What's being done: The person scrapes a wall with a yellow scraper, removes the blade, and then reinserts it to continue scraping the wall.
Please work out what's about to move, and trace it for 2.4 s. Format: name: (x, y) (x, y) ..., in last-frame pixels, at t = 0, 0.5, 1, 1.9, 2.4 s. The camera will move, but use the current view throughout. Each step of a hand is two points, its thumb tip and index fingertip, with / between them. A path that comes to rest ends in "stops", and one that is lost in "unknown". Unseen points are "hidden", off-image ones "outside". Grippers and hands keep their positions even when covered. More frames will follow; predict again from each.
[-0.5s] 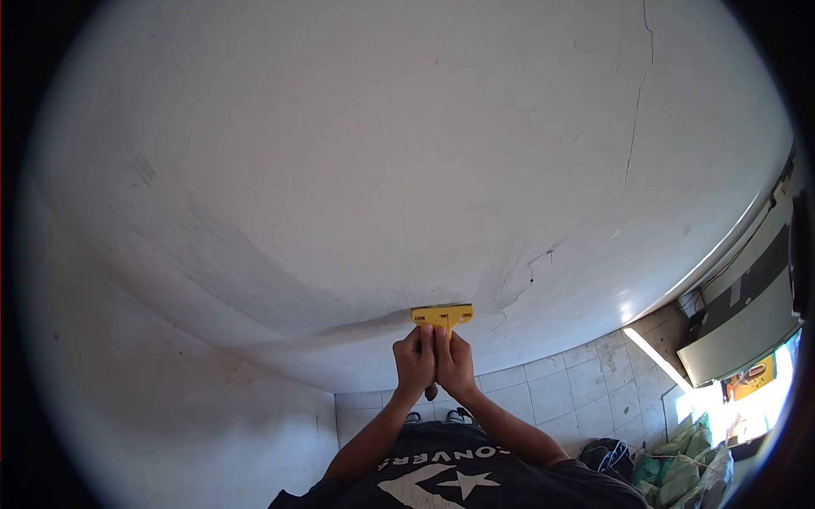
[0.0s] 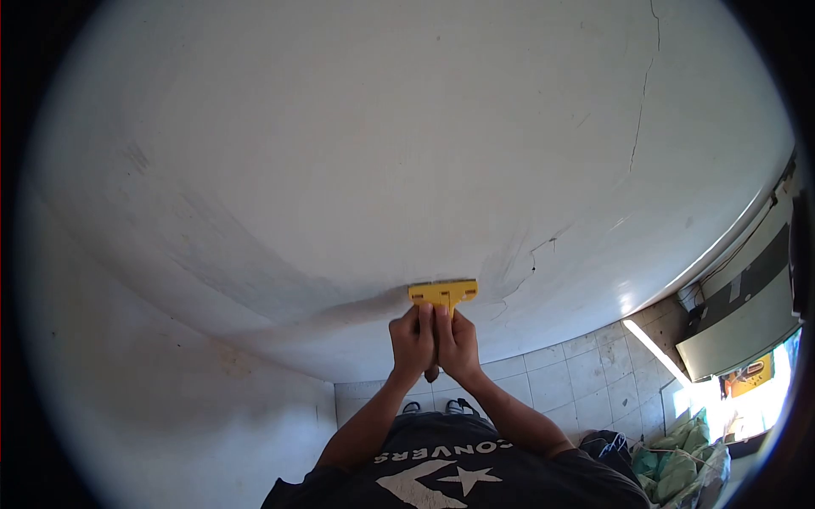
yellow wall scraper: (443, 295) (437, 309) (428, 295) (418, 302) (417, 307)
left hand: (427, 305)/(431, 317) (421, 317)/(427, 326) (411, 304)/(418, 317) (403, 310)/(412, 321) (400, 316)/(409, 327)
right hand: (443, 307)/(427, 320) (435, 322)/(423, 329) (426, 308)/(417, 323) (416, 313)/(407, 325) (417, 320)/(405, 331)

